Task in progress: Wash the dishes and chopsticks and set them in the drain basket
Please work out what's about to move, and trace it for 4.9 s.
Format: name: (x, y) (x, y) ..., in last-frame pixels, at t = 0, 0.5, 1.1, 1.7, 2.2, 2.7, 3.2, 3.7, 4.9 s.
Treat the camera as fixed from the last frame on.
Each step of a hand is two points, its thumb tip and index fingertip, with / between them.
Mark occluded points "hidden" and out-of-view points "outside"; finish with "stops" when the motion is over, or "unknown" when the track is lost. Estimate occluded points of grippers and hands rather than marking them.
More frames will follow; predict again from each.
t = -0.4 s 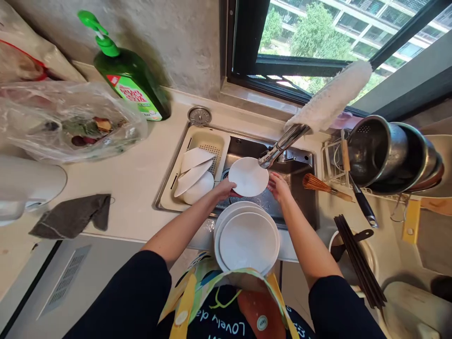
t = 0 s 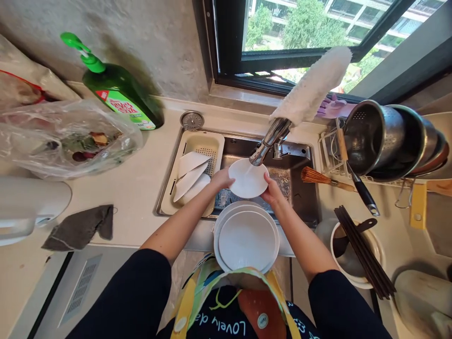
small white bowl: (248, 178) (253, 171) (255, 177) (253, 173) (257, 175) (263, 170) (267, 166) (272, 164) (281, 172)
white bowl: (247, 241) (247, 241) (247, 241) (247, 241) (247, 241) (254, 222) (225, 190) (229, 181) (247, 180)
left hand: (237, 182)/(236, 173) (251, 187)/(254, 183) (252, 180)/(252, 170) (246, 189)/(249, 188) (243, 217)/(247, 213) (238, 216)/(243, 201) (209, 201)/(216, 180) (220, 190)/(219, 168) (238, 191)/(235, 175)
right hand: (262, 172)/(256, 171) (267, 168)/(261, 167) (265, 173)/(259, 172) (268, 172)/(262, 169) (274, 175)/(267, 171) (281, 173)/(274, 168) (283, 169)/(275, 165) (289, 168)/(283, 164) (289, 188)/(293, 164)

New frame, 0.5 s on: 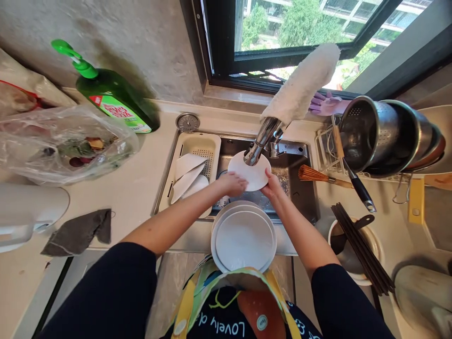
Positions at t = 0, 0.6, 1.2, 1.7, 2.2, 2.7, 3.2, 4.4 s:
small white bowl: (250, 171) (252, 177) (250, 174) (254, 174) (260, 170) (264, 165) (268, 164) (277, 171)
white bowl: (244, 241) (244, 241) (244, 241) (244, 241) (250, 222) (221, 190) (225, 181) (243, 180)
left hand: (248, 187)/(251, 183) (248, 180)/(248, 170) (241, 190)/(245, 189) (239, 217)/(244, 213) (233, 216)/(238, 201) (204, 203)/(212, 181) (216, 191)/(215, 169) (235, 191)/(232, 175)
right hand: (263, 168)/(257, 167) (261, 173)/(256, 171) (264, 172)/(258, 168) (270, 174)/(263, 171) (277, 172)/(270, 167) (278, 168)/(271, 164) (285, 167)/(279, 163) (284, 187)/(287, 163)

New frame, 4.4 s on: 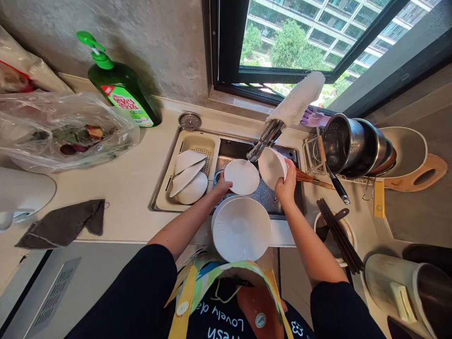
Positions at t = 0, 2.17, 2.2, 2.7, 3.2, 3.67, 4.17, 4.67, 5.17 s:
small white bowl: (273, 169) (193, 158) stops
right hand: (280, 181)/(283, 160) (245, 179)/(244, 182) (252, 177)/(252, 180) (256, 171)/(251, 170) stops

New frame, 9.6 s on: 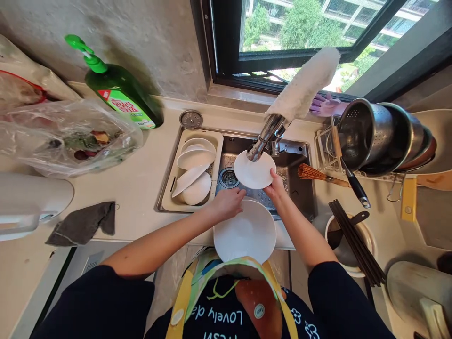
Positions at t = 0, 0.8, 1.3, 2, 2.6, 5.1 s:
white bowl: (255, 169) (261, 165) (264, 158) (278, 156) (294, 178) (196, 161)
large white bowl: (245, 233) (249, 229) (246, 204) (241, 173) (246, 169) hidden
left hand: (241, 210)/(241, 200) (236, 209)/(244, 199) (222, 212)/(234, 194) (222, 184)/(232, 172) (234, 181)/(235, 168) unknown
right hand: (271, 168)/(264, 165) (276, 165)/(269, 160) (280, 161)/(271, 158) (292, 158)/(286, 153) (304, 184)/(304, 178) (221, 177)/(209, 178)

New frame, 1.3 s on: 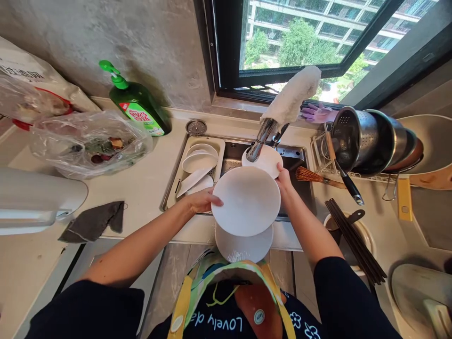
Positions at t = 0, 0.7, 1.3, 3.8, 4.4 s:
white bowl: (263, 161) (276, 159) (291, 179) (200, 164) (200, 164)
large white bowl: (246, 201) (240, 172) (245, 170) hidden (247, 173)
left hand: (223, 206)/(235, 192) (224, 182)/(233, 172) (234, 181)/(236, 170) unknown
right hand: (277, 163)/(269, 160) (288, 160)/(283, 156) (301, 184)/(300, 179) (222, 177)/(212, 177) (266, 170)/(265, 170)

